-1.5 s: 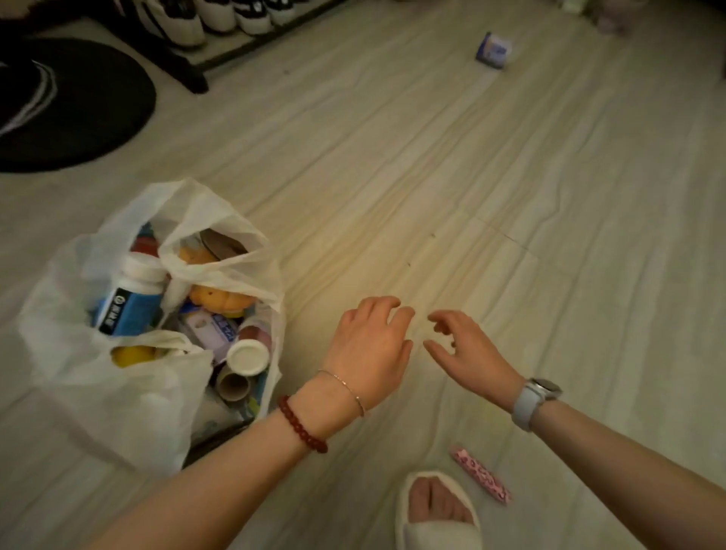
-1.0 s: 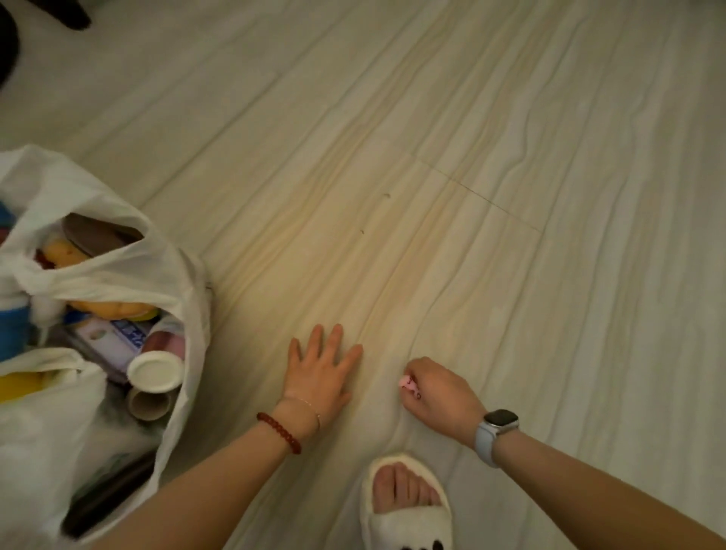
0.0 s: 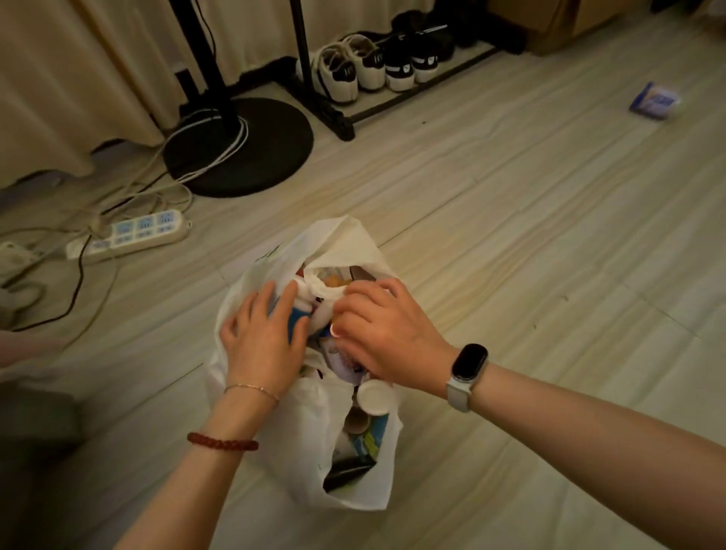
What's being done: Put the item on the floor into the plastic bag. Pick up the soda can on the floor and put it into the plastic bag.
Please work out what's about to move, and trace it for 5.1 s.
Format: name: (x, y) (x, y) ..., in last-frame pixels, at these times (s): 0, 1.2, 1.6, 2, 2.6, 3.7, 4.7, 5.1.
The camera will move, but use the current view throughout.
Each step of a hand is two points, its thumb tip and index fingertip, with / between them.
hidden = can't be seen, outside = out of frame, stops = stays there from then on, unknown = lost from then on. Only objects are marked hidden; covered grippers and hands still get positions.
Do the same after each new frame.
blue and white soda can: (655, 101) (655, 101) (655, 101) (655, 101) (655, 101) outside hidden hidden

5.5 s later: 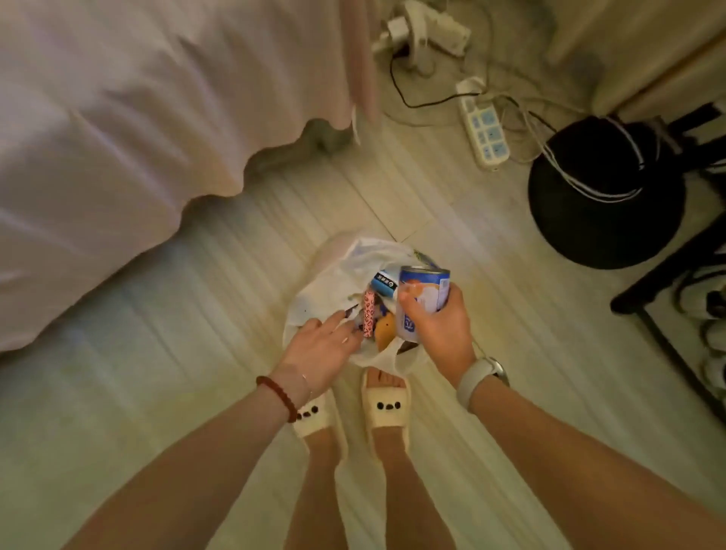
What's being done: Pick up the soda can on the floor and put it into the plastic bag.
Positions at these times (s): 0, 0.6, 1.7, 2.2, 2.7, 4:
blue and white soda can: (422, 302) (367, 305) hidden hidden hidden hidden
left hand: (326, 371)/(350, 339) (291, 244)/(293, 248) (127, 262)/(112, 217) unknown
right hand: (400, 290)/(425, 281) (350, 296)/(372, 296) (247, 240)/(258, 191) unknown

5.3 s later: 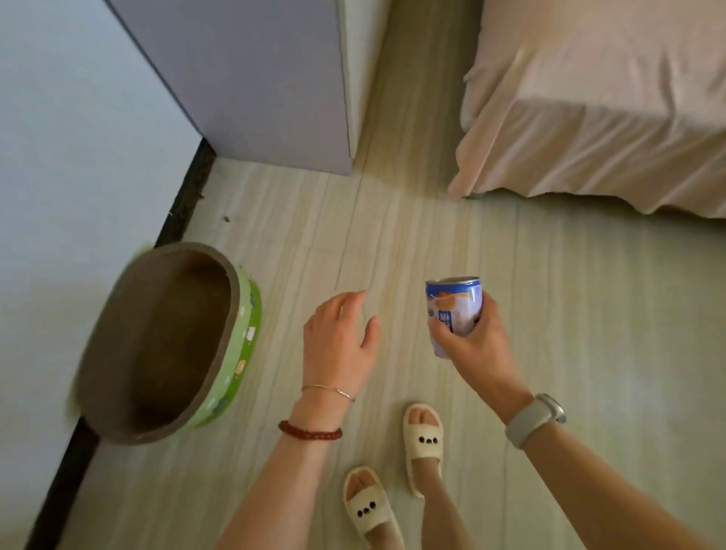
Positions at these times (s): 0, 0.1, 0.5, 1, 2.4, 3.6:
blue and white soda can: (454, 313) (557, 347) outside outside outside outside
left hand: (374, 316)/(362, 297) (426, 341)/(408, 312) outside outside outside outside
right hand: (431, 320)/(455, 303) (521, 354)/(559, 330) outside outside outside outside

